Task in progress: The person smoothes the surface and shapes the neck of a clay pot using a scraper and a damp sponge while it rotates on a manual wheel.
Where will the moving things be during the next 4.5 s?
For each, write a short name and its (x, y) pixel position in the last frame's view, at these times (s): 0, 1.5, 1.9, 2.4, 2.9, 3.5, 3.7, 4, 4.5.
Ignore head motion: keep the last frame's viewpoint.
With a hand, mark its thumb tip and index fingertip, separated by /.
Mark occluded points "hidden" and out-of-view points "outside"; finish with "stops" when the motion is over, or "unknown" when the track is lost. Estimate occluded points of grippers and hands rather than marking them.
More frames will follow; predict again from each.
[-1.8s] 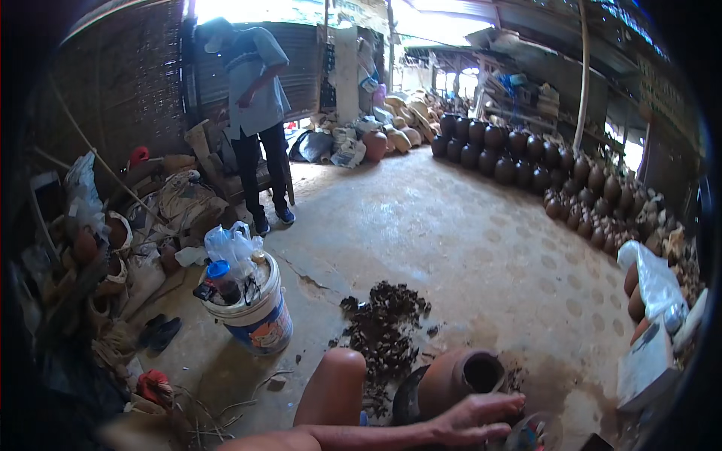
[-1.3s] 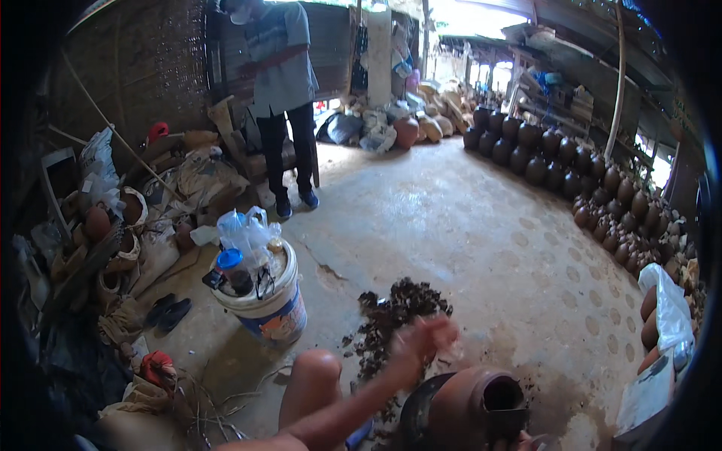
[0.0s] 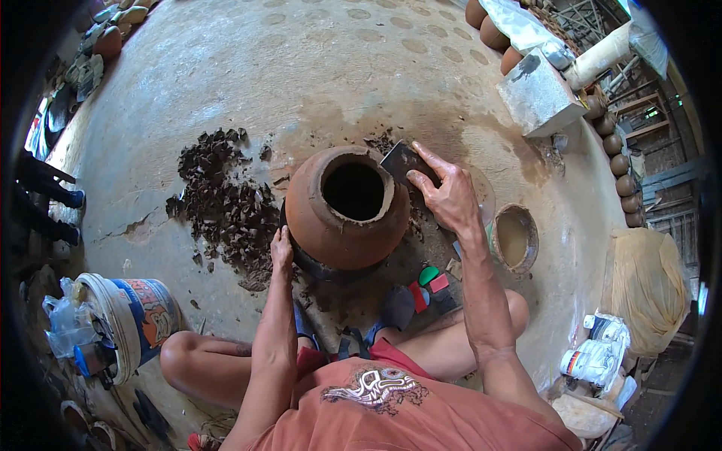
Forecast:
brown clay pot: (345, 210) (342, 209) (340, 207) (344, 207) (342, 204) (330, 203) (338, 202) (356, 205) (346, 205)
dark flat rectangular scraper: (404, 165) (404, 177) (406, 181) (412, 188) (414, 187) (396, 193) (403, 195) (418, 192) (415, 189)
left hand: (283, 225)/(281, 227) (305, 261)/(310, 266) (297, 251)/(309, 255) (295, 255)/(308, 257) (308, 259)/(314, 263) (346, 272)/(363, 284) (302, 259)/(316, 261) (343, 271)/(359, 281) (304, 255)/(300, 261)
right hand: (412, 173)/(418, 144) (414, 189)/(421, 158) (416, 198)/(422, 166) (418, 202)/(425, 172) (415, 203)/(424, 172) (410, 214)/(419, 180) (414, 212)/(422, 178) (415, 209)/(424, 178) (415, 204)/(426, 173)

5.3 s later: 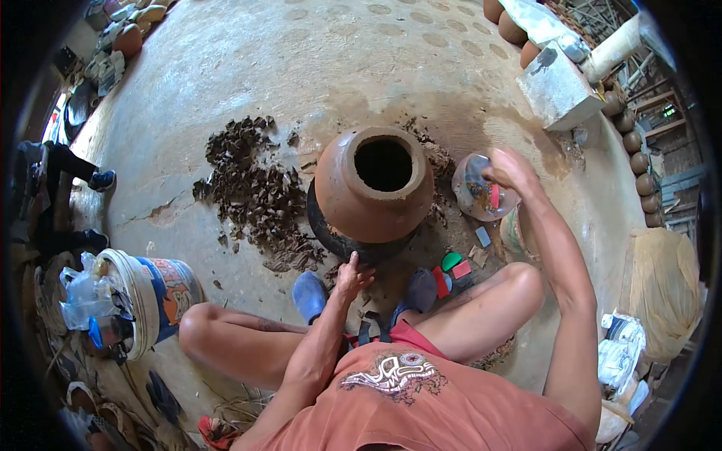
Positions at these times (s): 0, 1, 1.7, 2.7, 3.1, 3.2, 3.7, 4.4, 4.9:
black manual pottery wheel: (355, 248) (358, 249) (376, 251) stops
left hand: (352, 252)/(362, 260) (318, 237)/(322, 238) (348, 204)/(307, 175) (347, 205)/(307, 177) (346, 204)/(306, 176) (347, 203)/(306, 176) (349, 207)/(306, 182) (368, 213)/(315, 195) (348, 209)/(308, 176)
right hand: (485, 172)/(489, 165) (577, 235)/(578, 223) (386, 198)/(435, 141) (400, 182)/(454, 144) (410, 183)/(461, 146) (409, 183)/(456, 148) (433, 187)/(440, 187) (402, 208)/(412, 182) (555, 242)/(547, 258)

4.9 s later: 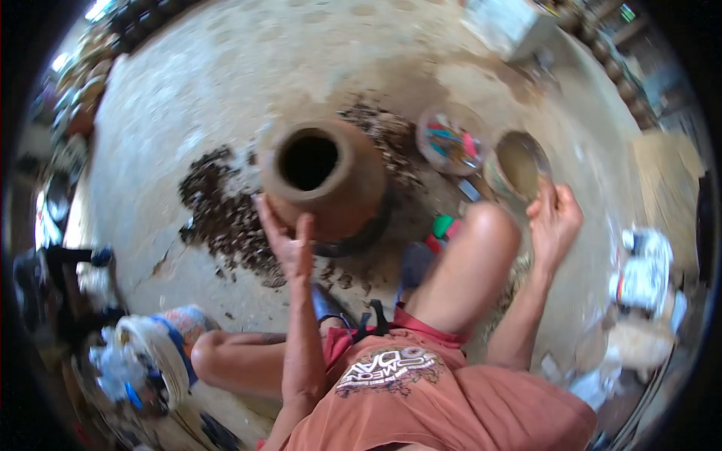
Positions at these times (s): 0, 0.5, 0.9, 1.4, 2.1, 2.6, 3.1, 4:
brown clay pot: (323, 180) (302, 185) (293, 192) (305, 197) (316, 181) (313, 182) (296, 185) (305, 186)
pinkish-red plastic scraper card: (456, 228) (456, 228) (450, 227) (471, 155) (463, 104) (300, 130) (291, 143) (286, 158)
left hand: (306, 214)/(261, 196) (277, 217)/(247, 195) (266, 226)/(240, 207) (286, 242)/(253, 216) (337, 217)/(269, 182) (354, 198)/(275, 185) (346, 200)/(275, 184) (293, 188)/(271, 171)
right hand: (533, 179)/(530, 198) (476, 276)/(476, 276) (448, 229)/(458, 225) (467, 164)/(471, 156) (466, 105)/(469, 97) (319, 125)/(313, 109) (304, 142)/(304, 134) (298, 151)/(289, 148)

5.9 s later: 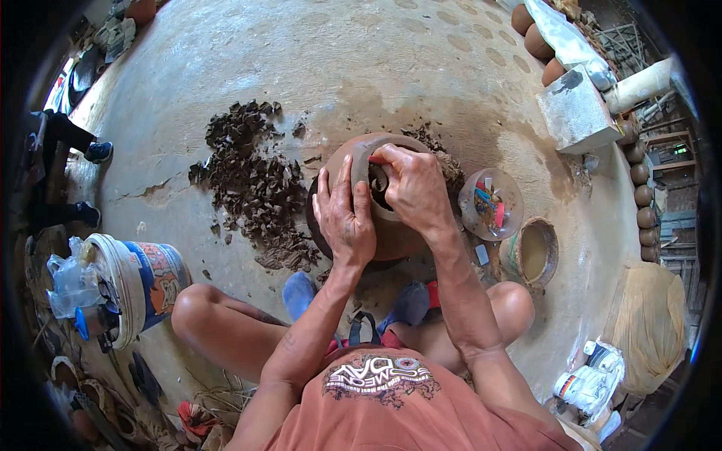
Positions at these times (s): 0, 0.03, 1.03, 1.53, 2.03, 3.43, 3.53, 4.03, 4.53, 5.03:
pinkish-red plastic scraper card: hidden hidden (372, 168) (377, 175) (382, 184) hidden hidden hidden hidden (376, 181)
left hand: (361, 184)/(347, 159) (360, 183)/(347, 158) (360, 162)/(363, 141) (364, 156)/(369, 138) (381, 204)/(364, 164) (360, 183)/(350, 157) (358, 179)/(352, 154) (362, 157)/(367, 141) (380, 144)/(388, 134) (380, 175)/(369, 140)
right hand: (385, 164)/(375, 158) (386, 165)/(375, 158) (385, 171)/(371, 160) (392, 183)/(376, 178) (404, 177)/(398, 173) (383, 174)/(372, 163) (382, 175)/(372, 165) (380, 176)/(370, 172) (391, 185)/(376, 181) (401, 168)/(392, 157)

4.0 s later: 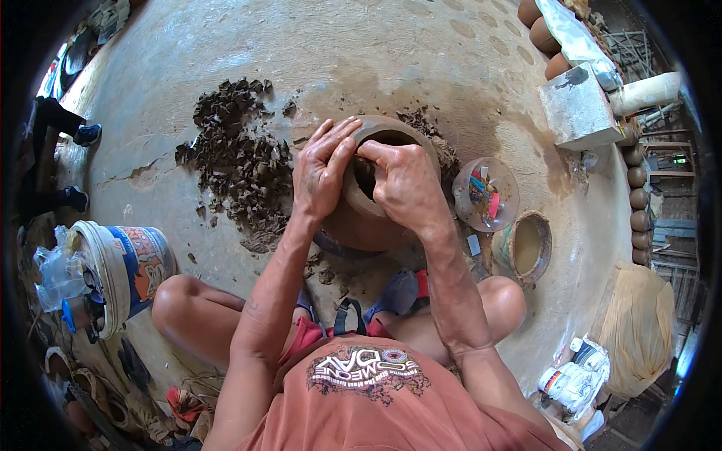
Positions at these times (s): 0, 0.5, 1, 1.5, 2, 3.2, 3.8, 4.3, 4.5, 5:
pinkish-red plastic scraper card: hidden hidden (366, 167) (396, 138) (369, 147) hidden hidden (371, 141) hidden hidden
left hand: (353, 139)/(359, 122) (373, 126)/(383, 116) (371, 160)/(361, 121) (309, 168)/(284, 149) (352, 171)/(337, 141) (341, 156)/(348, 131) (341, 144)/(352, 123) (338, 158)/(342, 133) (337, 154)/(344, 129) (345, 137)/(359, 119)
right hand: (371, 161)/(360, 156) (382, 171)/(367, 166) (394, 154)/(385, 142) (391, 145)/(398, 146) (372, 154)/(369, 147) (369, 157)/(364, 154) (381, 180)/(369, 178) (382, 143)/(374, 137) (374, 155)/(364, 142) (372, 158)/(359, 153)

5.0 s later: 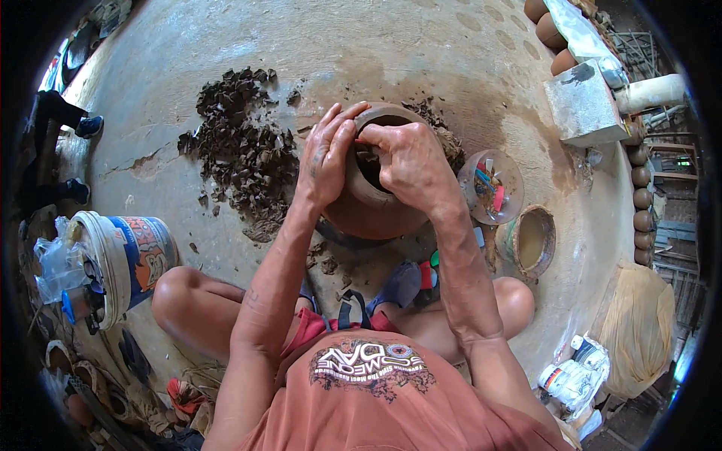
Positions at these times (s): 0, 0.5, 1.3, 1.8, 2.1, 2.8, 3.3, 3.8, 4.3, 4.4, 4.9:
pinkish-red plastic scraper card: hidden hidden (400, 130) (378, 123) (367, 131) (417, 119) (402, 119) (382, 127) (381, 131) (391, 121) hidden
left hand: (349, 123)/(364, 107) (364, 108)/(376, 96) (289, 149)/(262, 137) (374, 174)/(336, 127) (375, 172)/(340, 122) (327, 112)/(316, 91) (357, 129)/(355, 108) (357, 129)/(358, 108) (356, 124)/(360, 106) (357, 123)/(364, 106) (362, 116)/(370, 103)
right hand: (377, 145)/(364, 140) (382, 159)/(364, 155) (408, 129)/(409, 124) (376, 128)/(378, 119) (370, 136)/(366, 128) (422, 122)/(419, 115) (397, 121)/(402, 126) (377, 129)/(378, 125) (381, 142)/(380, 138) (385, 129)/(386, 125) (372, 141)/(373, 140)

